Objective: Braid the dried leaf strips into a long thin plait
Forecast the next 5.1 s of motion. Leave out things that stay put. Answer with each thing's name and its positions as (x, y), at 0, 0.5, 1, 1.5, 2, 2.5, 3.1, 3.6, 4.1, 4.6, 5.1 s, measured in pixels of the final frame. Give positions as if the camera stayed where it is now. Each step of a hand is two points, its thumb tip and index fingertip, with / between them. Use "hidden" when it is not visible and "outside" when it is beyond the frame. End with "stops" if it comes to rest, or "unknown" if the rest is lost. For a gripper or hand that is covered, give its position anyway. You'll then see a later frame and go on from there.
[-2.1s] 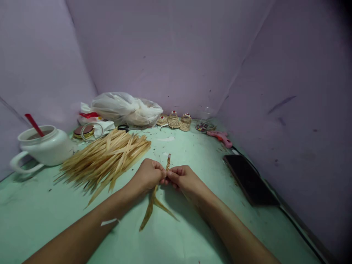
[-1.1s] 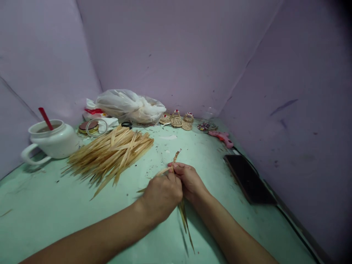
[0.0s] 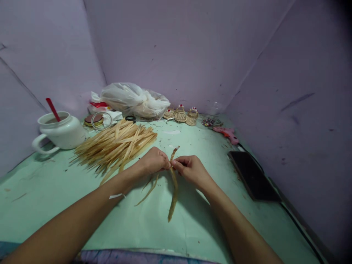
dried leaf strip plait: (171, 163) (166, 159) (170, 161) (185, 169) (175, 160) (173, 160) (177, 156) (176, 156) (173, 158) (172, 159) (168, 155)
left hand: (167, 167)/(167, 170) (166, 162)/(166, 165) (168, 165)/(168, 167) (183, 171)/(179, 180) (178, 161)/(174, 167) (172, 162)/(171, 169) (171, 171)/(173, 170) (171, 153)/(171, 157) (174, 165)/(170, 172) (168, 166)/(165, 171) (167, 162)/(167, 165)
right hand: (171, 163)/(171, 170) (169, 172)/(165, 179) (175, 159)/(174, 161) (177, 156)/(180, 161) (181, 148)/(176, 158) (171, 161)/(174, 171) (175, 158)/(173, 158) (173, 160)/(173, 162) (171, 163)/(171, 167) (173, 162)/(170, 161) (170, 167)/(166, 172)

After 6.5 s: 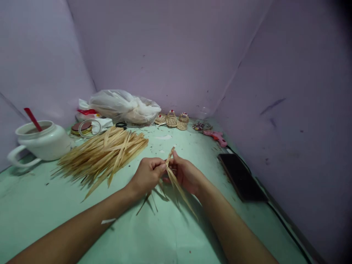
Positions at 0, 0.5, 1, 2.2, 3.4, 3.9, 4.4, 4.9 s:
dried leaf strip plait: (167, 164) (163, 162) (167, 162) (160, 163) (158, 161) (159, 158) (164, 161) (166, 161)
left hand: (168, 168)/(166, 178) (164, 166)/(158, 174) (162, 171)/(166, 175) (162, 170)/(155, 176) (157, 169)/(159, 168) (161, 162)/(160, 168) (164, 166)/(161, 174) (160, 164)/(157, 171)
right hand: (170, 155)/(166, 166) (163, 166)/(164, 171) (165, 162)/(165, 167) (160, 168)/(163, 172) (160, 177)/(157, 175) (157, 180)/(155, 177) (163, 164)/(161, 166) (164, 164)/(166, 171)

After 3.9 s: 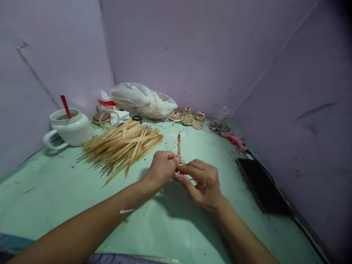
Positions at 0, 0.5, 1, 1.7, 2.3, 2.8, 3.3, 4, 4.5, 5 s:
dried leaf strip plait: (179, 155) (182, 159) (184, 159) (189, 156) (178, 159) (175, 158) (173, 155) (194, 179) (188, 168) (188, 168)
left hand: (180, 160)/(179, 165) (182, 163)/(178, 171) (178, 161)/(174, 167) (184, 174)/(186, 176) (177, 170)/(177, 174) (174, 163)/(171, 168) (171, 161)/(173, 162) (194, 184)/(183, 190) (188, 173)/(184, 179) (185, 174)/(179, 181)
right hand: (177, 177)/(174, 173) (182, 162)/(179, 164) (183, 162)/(183, 169) (184, 159)/(183, 162) (177, 163)/(175, 164) (179, 166)/(178, 171) (171, 183)/(163, 179) (187, 159)/(188, 166) (198, 149)/(192, 155) (198, 147)/(189, 157)

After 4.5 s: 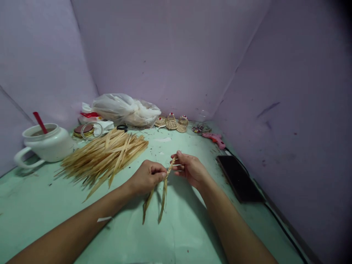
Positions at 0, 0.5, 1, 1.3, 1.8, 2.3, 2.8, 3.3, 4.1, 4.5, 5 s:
dried leaf strip plait: (168, 171) (167, 171) (164, 164) (163, 163) (167, 160) (161, 158) (157, 165) (156, 168) (157, 165) (160, 163) (162, 167)
left hand: (167, 175)/(165, 182) (165, 176)/(160, 184) (164, 171)/(164, 175) (162, 169)/(165, 165) (162, 170)/(163, 176) (156, 162)/(160, 160) (162, 172)/(159, 178) (157, 177)/(152, 182) (156, 172)/(156, 173) (160, 169)/(156, 176) (160, 175)/(157, 181)
right hand: (177, 152)/(172, 158) (177, 150)/(169, 160) (158, 171)/(161, 176) (159, 167)/(163, 175) (163, 163)/(164, 166) (158, 164)/(162, 172) (156, 172)/(161, 164) (159, 176)/(156, 164) (154, 187)/(152, 187) (160, 166)/(159, 170) (156, 174)/(160, 184)

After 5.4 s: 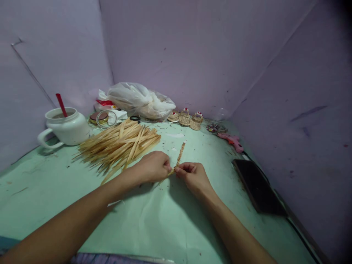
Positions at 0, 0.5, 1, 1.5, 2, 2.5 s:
left hand: (168, 170)/(167, 173) (173, 188)/(179, 183) (178, 167)/(176, 172) (173, 169)/(170, 176) (170, 171)/(169, 173) (169, 168)/(169, 172)
right hand: (175, 169)/(176, 176) (179, 163)/(176, 163) (172, 166)/(175, 171) (174, 168)/(177, 161) (174, 168)/(175, 162) (176, 168)/(175, 175)

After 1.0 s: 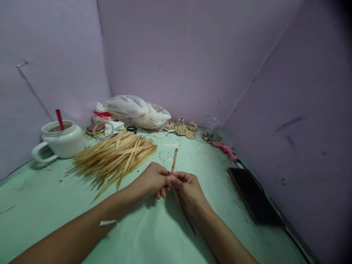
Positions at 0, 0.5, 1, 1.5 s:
left hand: (174, 178)/(172, 184) (169, 181)/(166, 188) (166, 183)/(165, 184) (164, 180)/(165, 183)
right hand: (167, 177)/(171, 183) (169, 179)/(173, 171) (170, 179)/(171, 173) (172, 179)/(171, 186)

